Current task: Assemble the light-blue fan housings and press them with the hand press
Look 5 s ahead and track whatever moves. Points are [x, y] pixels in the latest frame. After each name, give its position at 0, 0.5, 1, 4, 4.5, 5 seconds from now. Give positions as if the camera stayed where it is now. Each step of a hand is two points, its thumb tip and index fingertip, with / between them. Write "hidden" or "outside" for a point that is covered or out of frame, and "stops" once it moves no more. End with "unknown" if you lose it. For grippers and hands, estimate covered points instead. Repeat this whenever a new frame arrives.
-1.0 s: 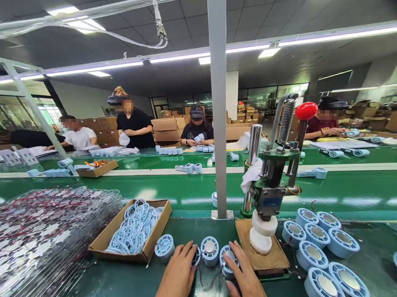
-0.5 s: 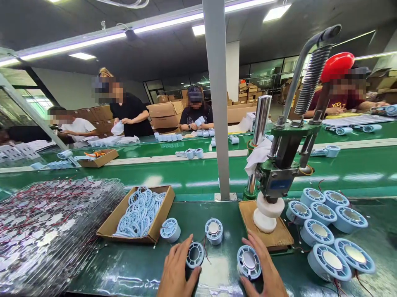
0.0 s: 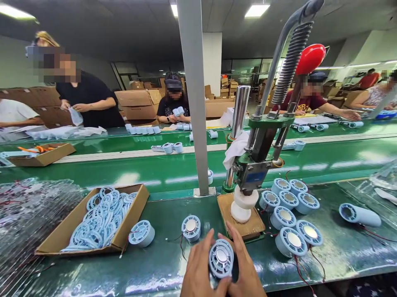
light-blue fan housing with motor: [221, 262] [219, 257] [217, 242] [333, 222] stops
light-blue ring grille: [221, 256] [219, 253] [217, 237] [337, 219] stops
light-blue fan housing with motor: [210, 177] [210, 177] [210, 177] hidden hidden [238, 270]
right hand: [226, 270]/[229, 231] [225, 269]/[230, 228] [275, 199]/[285, 148] [272, 163]/[269, 157] [253, 154]/[255, 145] [237, 274]/[215, 250]

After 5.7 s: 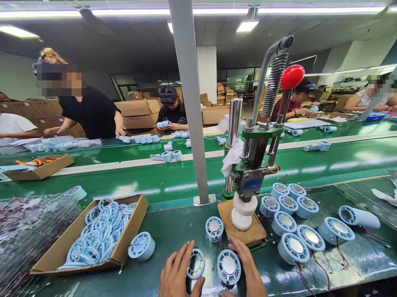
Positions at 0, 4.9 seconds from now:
light-blue fan housing with motor: [229, 267] [329, 214]
light-blue ring grille: [195, 263] [330, 211]
left hand: [195, 273]/[193, 244] [179, 267]/[184, 255]
right hand: [227, 283]/[232, 244] [255, 247]/[256, 223]

